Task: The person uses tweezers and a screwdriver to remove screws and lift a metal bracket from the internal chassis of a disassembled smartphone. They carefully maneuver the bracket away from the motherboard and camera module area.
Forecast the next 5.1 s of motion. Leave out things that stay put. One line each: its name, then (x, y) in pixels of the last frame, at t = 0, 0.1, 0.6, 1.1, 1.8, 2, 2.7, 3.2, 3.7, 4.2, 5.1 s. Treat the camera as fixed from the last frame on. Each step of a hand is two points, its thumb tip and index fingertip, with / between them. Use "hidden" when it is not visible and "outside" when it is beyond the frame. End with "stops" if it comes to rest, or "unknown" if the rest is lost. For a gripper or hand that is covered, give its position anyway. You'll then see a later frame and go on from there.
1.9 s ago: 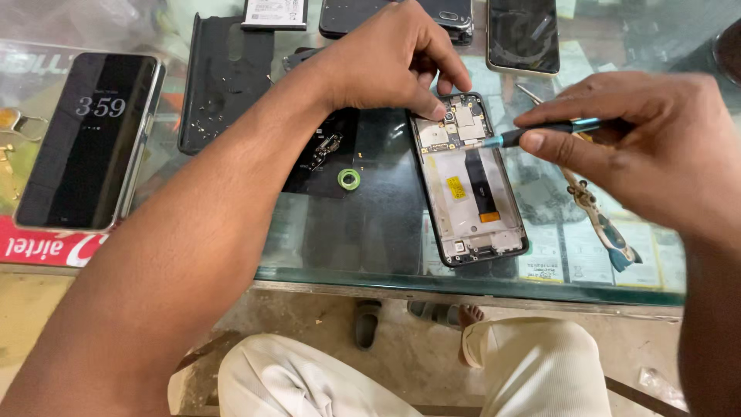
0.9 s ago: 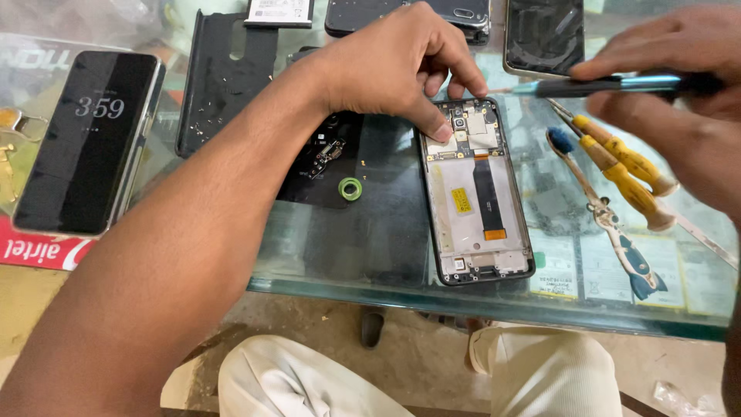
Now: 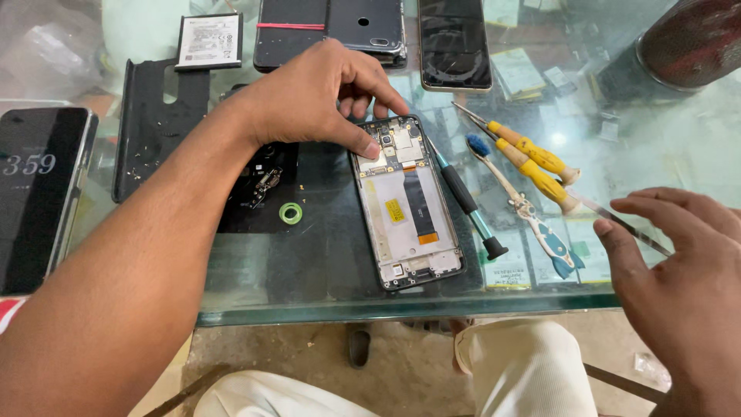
long metal tweezers: (623, 224) (631, 228) (557, 168) (463, 91) (432, 94) (434, 103) (438, 94) (440, 100) (441, 97) (445, 97) (441, 101)
left hand: (372, 160)/(405, 113) (372, 156)/(406, 109) (374, 165)/(401, 120) (365, 133)/(390, 112) (359, 119)/(384, 106) (359, 118)/(384, 105) (365, 121)/(386, 108) (366, 119)/(387, 107) (367, 120)/(386, 107) (369, 119)/(387, 107) (371, 117)/(376, 110)
right hand: (610, 220)/(624, 199) (616, 224)/(629, 212) (601, 177)/(522, 196) (435, 93)/(407, 113) (393, 118)/(388, 123) (392, 123)/(389, 127) (391, 119)/(387, 126) (392, 124)/(390, 131) (392, 124)/(390, 128) (391, 126)/(393, 132) (393, 132)/(388, 136)

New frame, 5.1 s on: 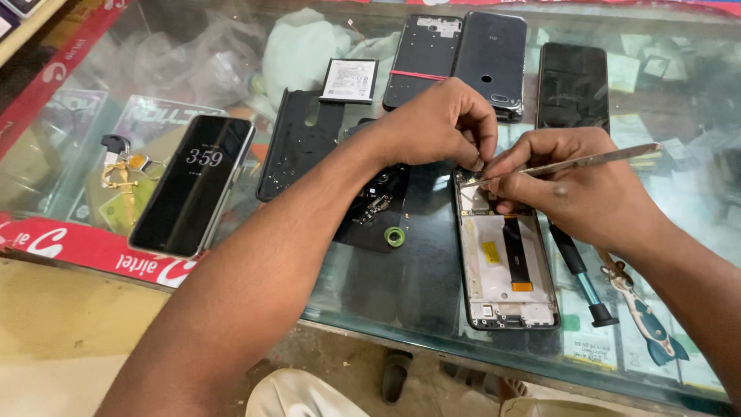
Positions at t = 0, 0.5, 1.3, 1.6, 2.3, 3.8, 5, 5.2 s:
long metal tweezers: (562, 166) (566, 169) (574, 185) (571, 181) (573, 179) (563, 165) (573, 175) (571, 171)
right hand: (499, 183)/(493, 185) (499, 189)/(495, 190) (504, 217)/(502, 215) (501, 218)/(500, 217) (503, 205)/(502, 206) (495, 177)/(495, 176) (502, 198)/(501, 196) (501, 200)/(501, 200)

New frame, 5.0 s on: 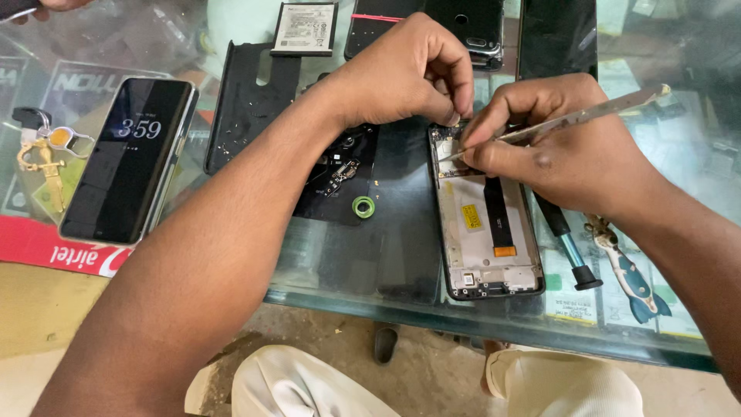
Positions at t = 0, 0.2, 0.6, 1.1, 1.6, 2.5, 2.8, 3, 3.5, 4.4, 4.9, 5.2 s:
long metal tweezers: (555, 124) (552, 119) (557, 132) (556, 133) (557, 132) (558, 147) (555, 139) (556, 141) stops
right hand: (477, 155)/(476, 153) (477, 157)/(476, 157) (477, 164)/(474, 163) (475, 167)/(475, 166) (476, 177)/(477, 176) (478, 187)/(477, 188) (479, 189)/(478, 189) stops

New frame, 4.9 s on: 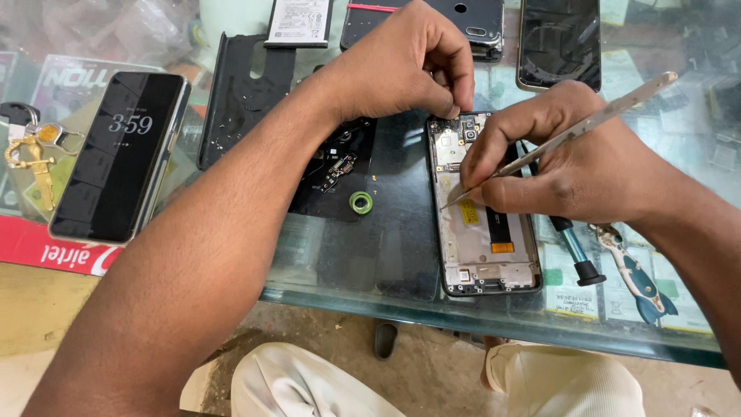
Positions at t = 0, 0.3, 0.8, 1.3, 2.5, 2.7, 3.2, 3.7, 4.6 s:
long metal tweezers: (558, 142) (558, 139) (560, 142) (559, 136) (563, 148) (558, 146) (565, 146) (560, 158) (566, 183)

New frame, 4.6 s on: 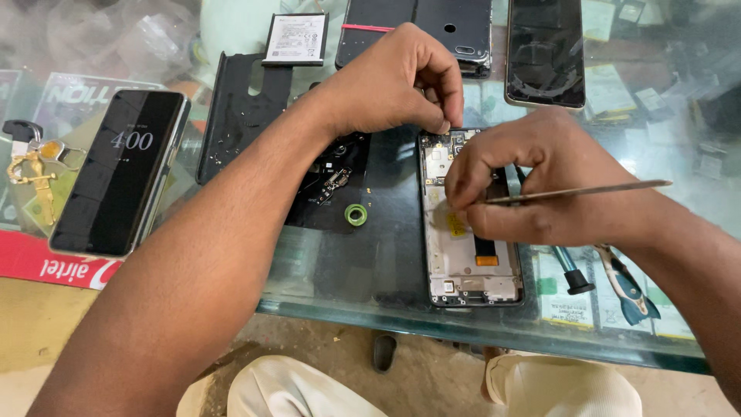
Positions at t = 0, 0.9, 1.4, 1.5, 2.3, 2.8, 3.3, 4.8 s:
long metal tweezers: (553, 193) (544, 168) (547, 172) (547, 173) (542, 174) (544, 240) (565, 170) (554, 167)
right hand: (467, 214)/(470, 207) (469, 190)/(466, 189) (467, 189)/(467, 190) (467, 198)/(467, 198) (467, 205)/(468, 201) (458, 232)/(466, 216) (472, 191)/(462, 181) (467, 190)/(467, 185)

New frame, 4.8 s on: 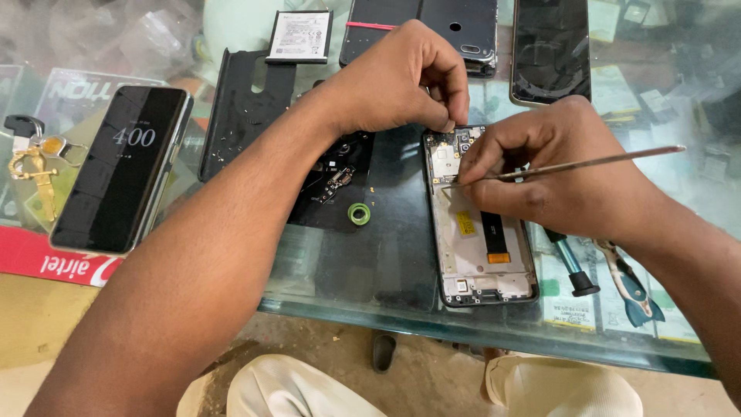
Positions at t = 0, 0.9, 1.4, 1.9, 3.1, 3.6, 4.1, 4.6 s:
long metal tweezers: (562, 168) (560, 173) (554, 189) (547, 198) (546, 197) (540, 198) (546, 211) (545, 209)
right hand: (472, 190)/(472, 186) (472, 188)/(467, 188) (470, 196)/(460, 190) (469, 203)/(462, 194) (466, 206)/(464, 201) (465, 213)/(468, 207) (472, 222)/(471, 217) (467, 220)/(465, 216)

